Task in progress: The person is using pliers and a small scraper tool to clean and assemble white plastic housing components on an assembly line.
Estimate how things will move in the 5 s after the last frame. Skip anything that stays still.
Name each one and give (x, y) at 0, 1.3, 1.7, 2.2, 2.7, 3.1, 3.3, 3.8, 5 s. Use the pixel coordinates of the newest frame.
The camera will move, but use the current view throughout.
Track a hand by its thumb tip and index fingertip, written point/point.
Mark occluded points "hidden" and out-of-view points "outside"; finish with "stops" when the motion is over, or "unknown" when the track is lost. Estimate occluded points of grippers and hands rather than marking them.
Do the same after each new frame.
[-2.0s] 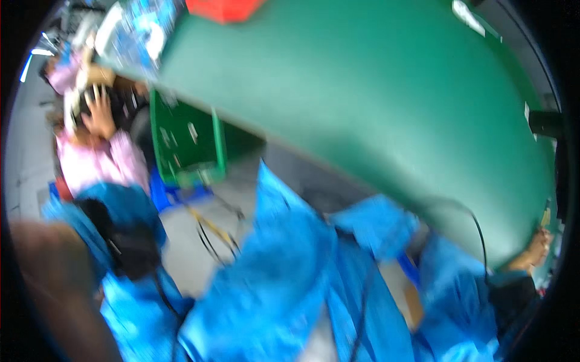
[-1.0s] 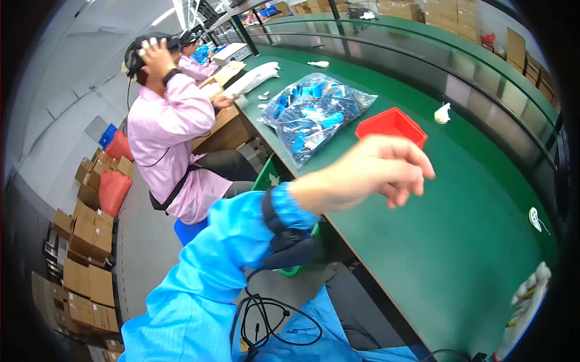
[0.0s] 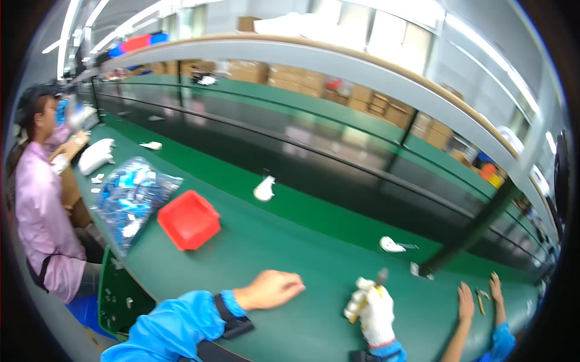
yellow-handled cutting pliers: (375, 288) (368, 292) (367, 291) (361, 288) (359, 291) (366, 287) (366, 288) (371, 289) (370, 286)
left hand: (300, 288)/(299, 287) (284, 281)/(285, 280) (288, 283)/(288, 282) (279, 282)/(280, 281) (279, 282)/(280, 280) (282, 280)/(282, 279) (284, 280)/(284, 279) (287, 280)/(287, 279) (289, 275)/(287, 275)
right hand: (371, 288)/(362, 285) (373, 287)/(358, 282) (368, 289)/(355, 284) (359, 289)/(353, 279) (352, 293)/(349, 284) (359, 289)/(355, 280) (361, 289)/(357, 280) (369, 286)/(364, 278) (367, 280)/(355, 274)

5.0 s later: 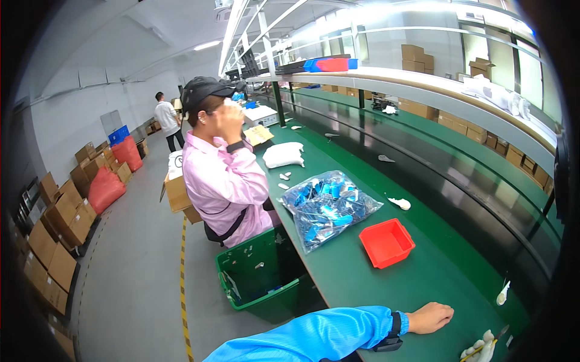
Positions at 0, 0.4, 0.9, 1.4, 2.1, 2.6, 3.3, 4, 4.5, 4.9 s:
yellow-handled cutting pliers: (490, 344) (491, 345) (494, 342) (496, 348) outside (273, 357) (272, 344) (474, 353) (481, 355) outside
left hand: (447, 320)/(444, 319) (445, 323)/(444, 323) outside outside outside outside outside/(336, 361) (256, 327)/(254, 328) (257, 316)/(254, 317) (318, 298)/(315, 305)
right hand: (492, 338)/(486, 332) (491, 341)/(487, 336) (496, 339)/(492, 331) (487, 348)/(487, 339) outside outside/(272, 353) (280, 357)/(280, 346) (470, 351)/(463, 356) (474, 358)/(472, 354) outside

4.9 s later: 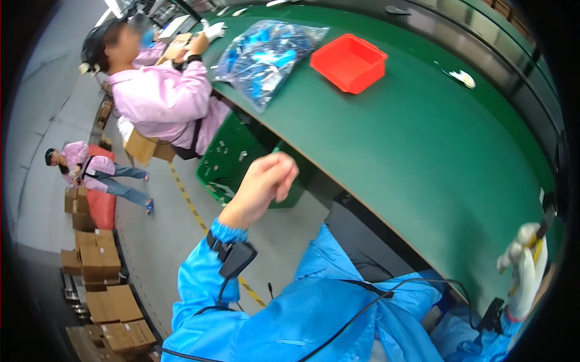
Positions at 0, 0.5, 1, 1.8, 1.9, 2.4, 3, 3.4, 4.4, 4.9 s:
yellow-handled cutting pliers: (538, 240) (292, 260) (347, 162) (301, 18) outside (388, 188) (363, 117) (369, 131) (290, 158) (316, 205)
left hand: (296, 162)/(298, 174) (322, 71)/(327, 76) (279, 70)/(283, 71) (358, 133)/(371, 140) (318, 98)/(333, 108) (191, 48)/(197, 46) (328, 42)/(333, 47) (338, 29)/(343, 35) (375, 79)/(373, 77) (299, 20)/(307, 22)
right hand: (526, 249)/(526, 236) (273, 279)/(285, 258) (308, 187)/(308, 162) (258, 72)/(269, 56) (325, 29)/(332, 26) (363, 196)/(362, 184) (325, 121)/(344, 108) (342, 130)/(356, 123) (260, 182)/(257, 160) (315, 211)/(303, 190)

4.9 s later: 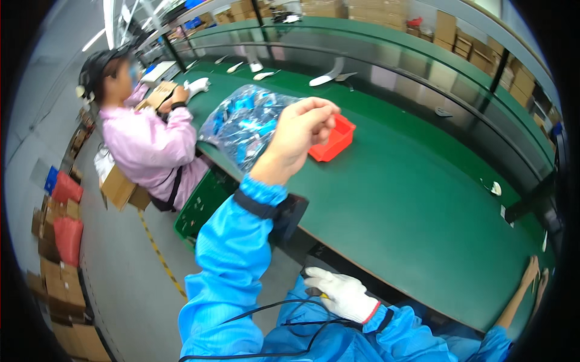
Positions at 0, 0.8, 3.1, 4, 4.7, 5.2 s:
yellow-handled cutting pliers: (321, 294) (426, 269) (471, 215) (470, 214) (467, 220) (455, 260)
long curved white plastic housing: (322, 80) (322, 80) (367, 99) (381, 108) (467, 218) (466, 242)
left hand: (326, 110)/(332, 112) (334, 289)/(335, 285) (371, 118)/(362, 107) (373, 117)/(366, 101) (420, 213)/(443, 193) (424, 234)/(449, 219)
right hand: (319, 299)/(307, 282) (415, 274)/(402, 265) (469, 213)/(462, 207) (467, 213)/(460, 207) (470, 217)/(454, 216) (453, 266)/(437, 253)

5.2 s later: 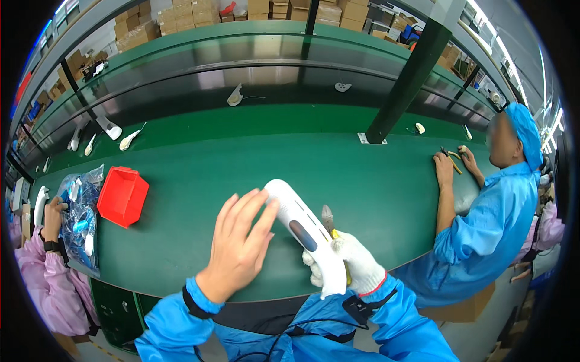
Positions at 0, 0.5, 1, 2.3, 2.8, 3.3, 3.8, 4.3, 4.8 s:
yellow-handled cutting pliers: (333, 233) (333, 250) hidden (335, 282) (276, 262) (279, 257) (280, 254) (281, 258) (302, 254)
long curved white plastic housing: (308, 233) (312, 240) (321, 243) (273, 288) (279, 308) (277, 307) (280, 308) (280, 308) (284, 305)
left hand: (266, 238)/(281, 209) (289, 285)/(309, 253) (308, 278)/(323, 255) (269, 322)/(270, 303) (279, 336)/(287, 319) (256, 303)/(301, 320) (260, 304)/(302, 324) (261, 305)/(306, 314) (264, 306)/(308, 320)
right hand: (332, 244)/(307, 237) (326, 264)/(306, 244) (339, 264)/(306, 247) (329, 291)/(315, 272) (259, 262)/(255, 262) (266, 258)/(259, 263) (265, 251)/(266, 270) (265, 251)/(266, 268) (288, 250)/(285, 263)

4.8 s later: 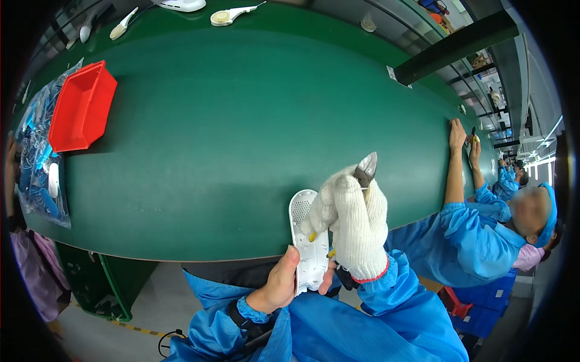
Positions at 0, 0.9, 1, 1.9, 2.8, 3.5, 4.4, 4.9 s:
yellow-handled cutting pliers: (360, 184) (370, 195) (372, 184) (370, 206) (378, 209) (379, 192) (379, 201) (380, 216)
long curved white plastic housing: (309, 243) (311, 241) (313, 238) (311, 213) (319, 213) (317, 214) (315, 213) (318, 223)
left hand: (287, 244)/(333, 261) (287, 249)/(332, 262) (302, 257)/(333, 260) (311, 256)/(321, 249) (316, 257)/(321, 254) (317, 253)/(327, 259) (318, 253)/(324, 255) (336, 275)/(325, 253)
right hand: (345, 176)/(332, 192) (347, 190)/(339, 195) (355, 175)/(343, 184) (351, 202)/(333, 206) (357, 207)/(344, 209) (361, 191)/(350, 198) (357, 201)/(348, 208) (352, 223)/(355, 191)

